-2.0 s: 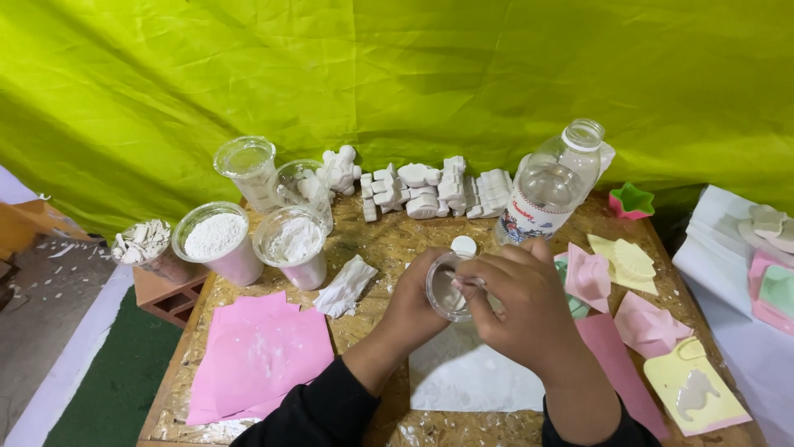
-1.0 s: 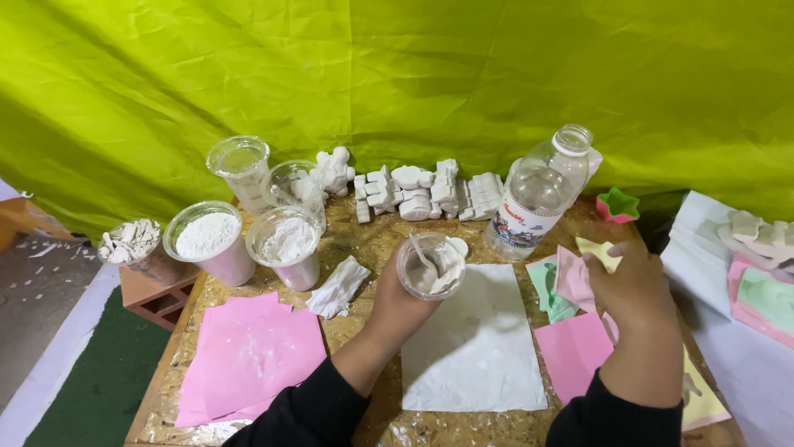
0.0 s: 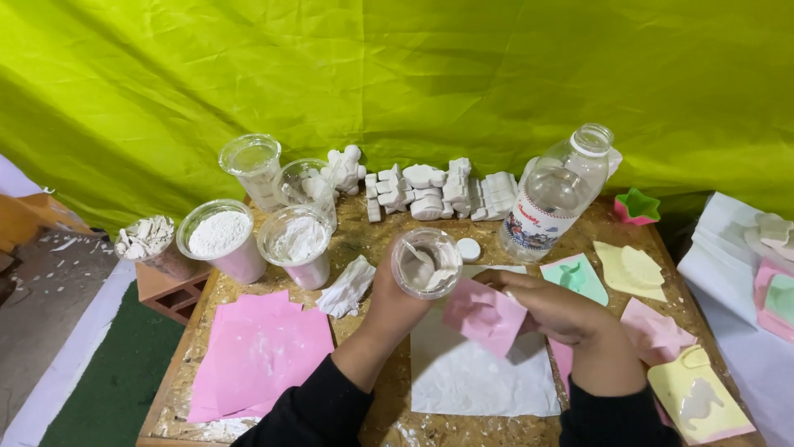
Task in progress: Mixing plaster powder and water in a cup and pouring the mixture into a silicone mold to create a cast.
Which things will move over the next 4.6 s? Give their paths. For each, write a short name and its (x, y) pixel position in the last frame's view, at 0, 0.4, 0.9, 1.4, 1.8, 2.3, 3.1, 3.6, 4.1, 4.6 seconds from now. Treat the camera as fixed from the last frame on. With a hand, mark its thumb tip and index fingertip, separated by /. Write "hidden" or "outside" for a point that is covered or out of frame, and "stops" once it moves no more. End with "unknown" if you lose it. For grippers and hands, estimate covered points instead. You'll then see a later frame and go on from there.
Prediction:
clear plastic cup of wet plaster: (427, 263) (441, 272) (454, 286) (456, 290) (458, 288) (433, 253) (459, 289) (466, 300) (466, 305) (471, 307)
small clear plastic spoon: (416, 253) (435, 265) (470, 281) (464, 296) (467, 295) (455, 274) (484, 301) (491, 313) (499, 318) (503, 304)
pink rectangular silicone mold: (484, 317) (476, 325) (481, 324) (481, 324) (481, 324) (472, 314) (456, 347) stops
left hand: (461, 277)/(446, 245) (464, 287)/(447, 250) (466, 289)/(452, 262) (462, 286)/(457, 263) (463, 277)/(460, 257) (445, 277)/(431, 247) (461, 289)/(452, 262) (469, 317)/(472, 279) (468, 320)/(476, 282) (475, 320)/(479, 282)
right hand: (505, 303)/(476, 293) (496, 274)/(478, 273) (506, 248)/(490, 244) (470, 287)/(461, 286) (479, 288)/(468, 293) (493, 299)/(480, 278) (510, 294)/(499, 259) (475, 322)/(472, 312) (489, 312)/(481, 313) (485, 306)/(493, 306)

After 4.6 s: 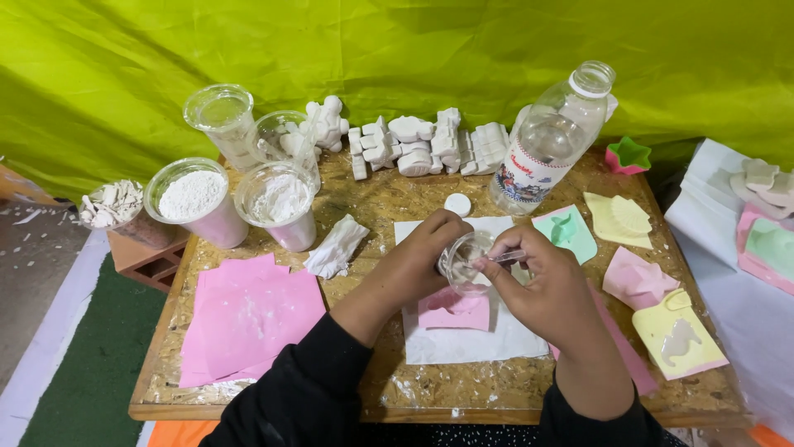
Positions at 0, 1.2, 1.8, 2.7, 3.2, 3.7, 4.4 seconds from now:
clear plastic cup of wet plaster: (465, 263) (440, 218) (456, 243) (460, 257) (457, 263) (445, 227) (443, 220)
small clear plastic spoon: (499, 258) (478, 205) (489, 235) (500, 240) (460, 274) (467, 237) (479, 216)
yellow seashell silicone mold: (620, 220) (620, 220) (620, 220) (620, 220) (620, 220) (620, 220) (658, 198)
left hand: (468, 276)/(473, 238) (451, 241)/(435, 208) (460, 256)/(455, 222) (454, 250)/(457, 226) (470, 259)/(459, 232) (468, 257)/(459, 212) (465, 247)/(449, 200)
right hand: (481, 261)/(489, 260) (496, 228)/(508, 200) (482, 238)/(484, 229) (501, 235)/(501, 232) (486, 279)/(465, 289) (587, 192)/(594, 183) (652, 211)/(661, 152)

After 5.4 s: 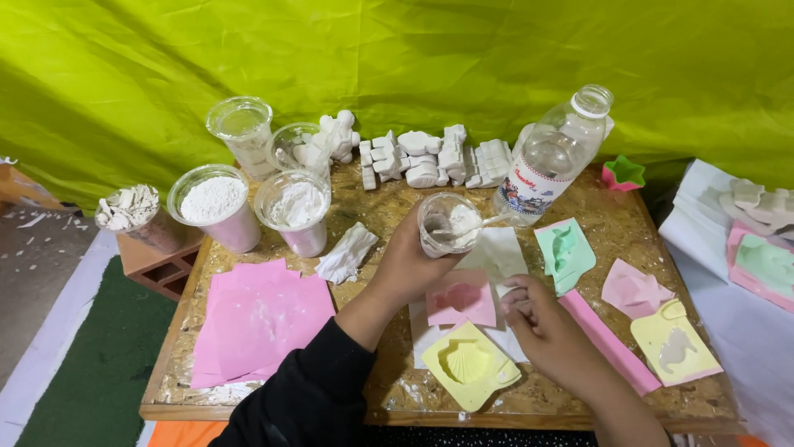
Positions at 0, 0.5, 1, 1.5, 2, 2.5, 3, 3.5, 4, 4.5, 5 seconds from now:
clear plastic cup of wet plaster: (449, 225) (440, 225) (450, 233) (456, 237) (451, 237) (476, 277) (469, 276) stops
small clear plastic spoon: (479, 225) (473, 224) (479, 234) (488, 239) (482, 241) (503, 292) (498, 290) (495, 280) stops
pink rectangular silicone mold: (460, 298) (507, 255) (615, 217) (596, 226) stops
yellow seashell silicone mold: (470, 366) (470, 366) (470, 366) (470, 366) (462, 324) (466, 312) stops
left hand: (471, 252)/(456, 208) (463, 245)/(442, 218) (472, 257)/(461, 214) (477, 263)/(464, 220) (474, 259)/(461, 216) (472, 276)/(476, 254) (441, 246)/(469, 240) (441, 237)/(464, 238) (445, 239)/(461, 237) (440, 239)/(460, 238) (433, 240)/(462, 242)
right hand: (505, 313)/(503, 285) (548, 273)/(551, 249) (641, 237)/(630, 227) (599, 260)/(590, 256) (477, 314)/(474, 289) (500, 303)/(507, 278) (500, 296)/(498, 282) (520, 301)/(504, 282) (522, 295)/(495, 283) (518, 300)/(493, 286) (505, 300)/(492, 285)

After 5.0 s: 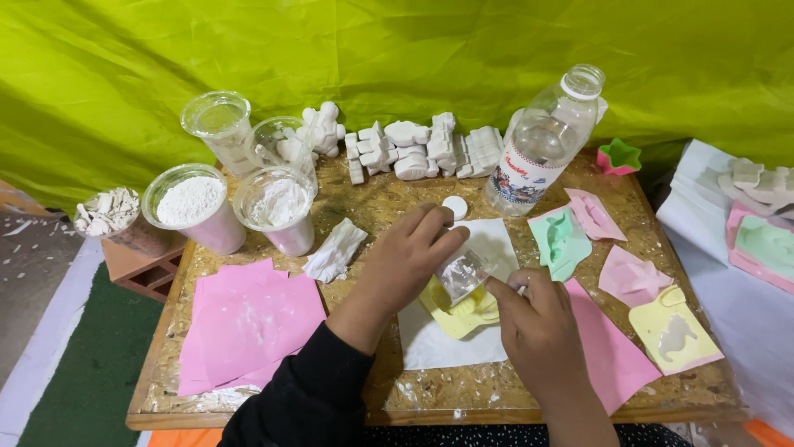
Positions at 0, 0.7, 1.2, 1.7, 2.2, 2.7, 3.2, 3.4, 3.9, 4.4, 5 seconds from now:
clear plastic cup of wet plaster: (463, 274) (463, 273) (462, 269) (470, 271) (467, 266) (468, 270) (466, 264) (464, 261) (451, 247) stops
small clear plastic spoon: (490, 279) (493, 280) (491, 270) (492, 288) (498, 294) (497, 289) (509, 299) (498, 304) (480, 302) stops
left hand: (426, 235)/(456, 237) (431, 237)/(455, 237) (439, 230)/(454, 229) (449, 234)/(463, 235) (446, 228)/(458, 229) (455, 236)/(465, 237) (447, 227)/(459, 234) (443, 225)/(458, 230) (399, 231)/(437, 211) (439, 240)/(439, 213) (428, 240)/(444, 219)
right hand: (504, 295)/(489, 280) (503, 300)/(498, 274) (513, 295)/(499, 270) (531, 302)/(505, 289) (544, 318)/(520, 302) (538, 315)/(518, 296) (555, 327)/(535, 307) (565, 336)/(537, 315) (538, 323)/(511, 310) stops

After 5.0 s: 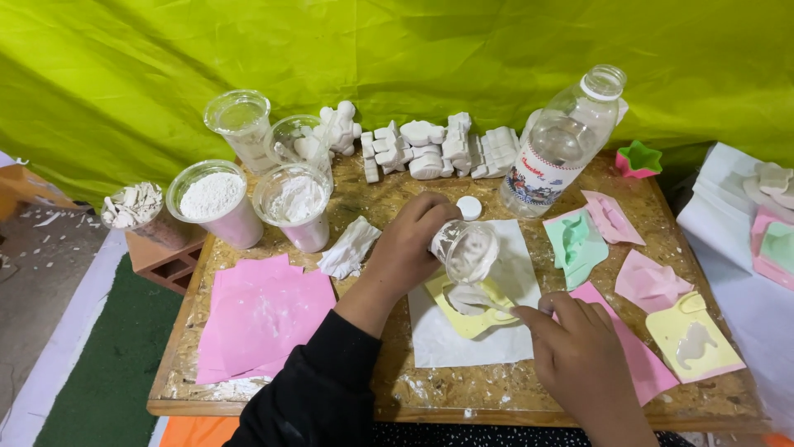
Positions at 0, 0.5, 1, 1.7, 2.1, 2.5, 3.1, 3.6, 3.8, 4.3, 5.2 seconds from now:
clear plastic cup of wet plaster: (466, 250) (467, 251) (466, 251) (468, 257) (459, 261) (462, 263) (462, 266) (470, 278) (478, 270) stops
small clear plastic spoon: (493, 305) (492, 299) (491, 304) (504, 271) (472, 257) (486, 255) (485, 267) (496, 275) (500, 284) (496, 286) (515, 301)
left hand: (441, 238)/(458, 218) (457, 238)/(459, 219) (456, 239)/(460, 219) (473, 244)/(466, 220) (470, 242)/(467, 217) (452, 231)/(460, 218) (460, 238)/(458, 212) (449, 235)/(474, 228) (441, 232)/(488, 229) (445, 228)/(490, 229) (457, 233)/(473, 240)
right hand: (546, 329)/(518, 311) (551, 320)/(521, 307) (546, 324)/(519, 312) (545, 297)/(533, 270) (507, 276)/(484, 261) (499, 260)/(497, 269) (503, 278)/(488, 268) (529, 290)/(501, 284) (549, 293)/(513, 292) (534, 299)/(509, 292) (560, 319)/(538, 307)

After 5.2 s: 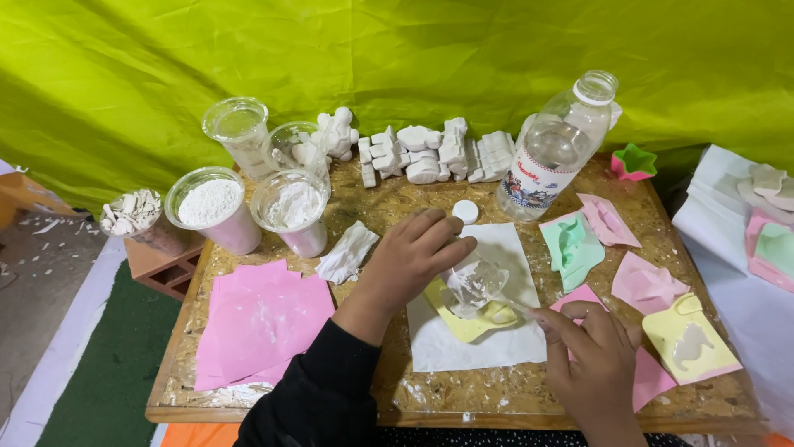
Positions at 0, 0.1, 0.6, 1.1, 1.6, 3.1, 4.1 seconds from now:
clear plastic cup of wet plaster: (475, 278) (477, 277) (473, 274) (464, 258) (462, 252) (462, 259) (467, 267)
small clear plastic spoon: (511, 304) (513, 305) (508, 310) (504, 306) (496, 306) (507, 290) (475, 279)
left hand: (453, 238)/(468, 244) (451, 237)/(468, 243) (450, 231)/(466, 240) (425, 226)/(452, 225) (407, 240)/(447, 211) (469, 269)/(461, 229) (471, 265)/(462, 228)
right hand: (556, 323)/(534, 311) (559, 324)/(540, 315) (562, 328)/(533, 316) (560, 325)/(528, 314) (548, 328)/(521, 314) (488, 298)/(490, 271) (504, 304)/(473, 303)

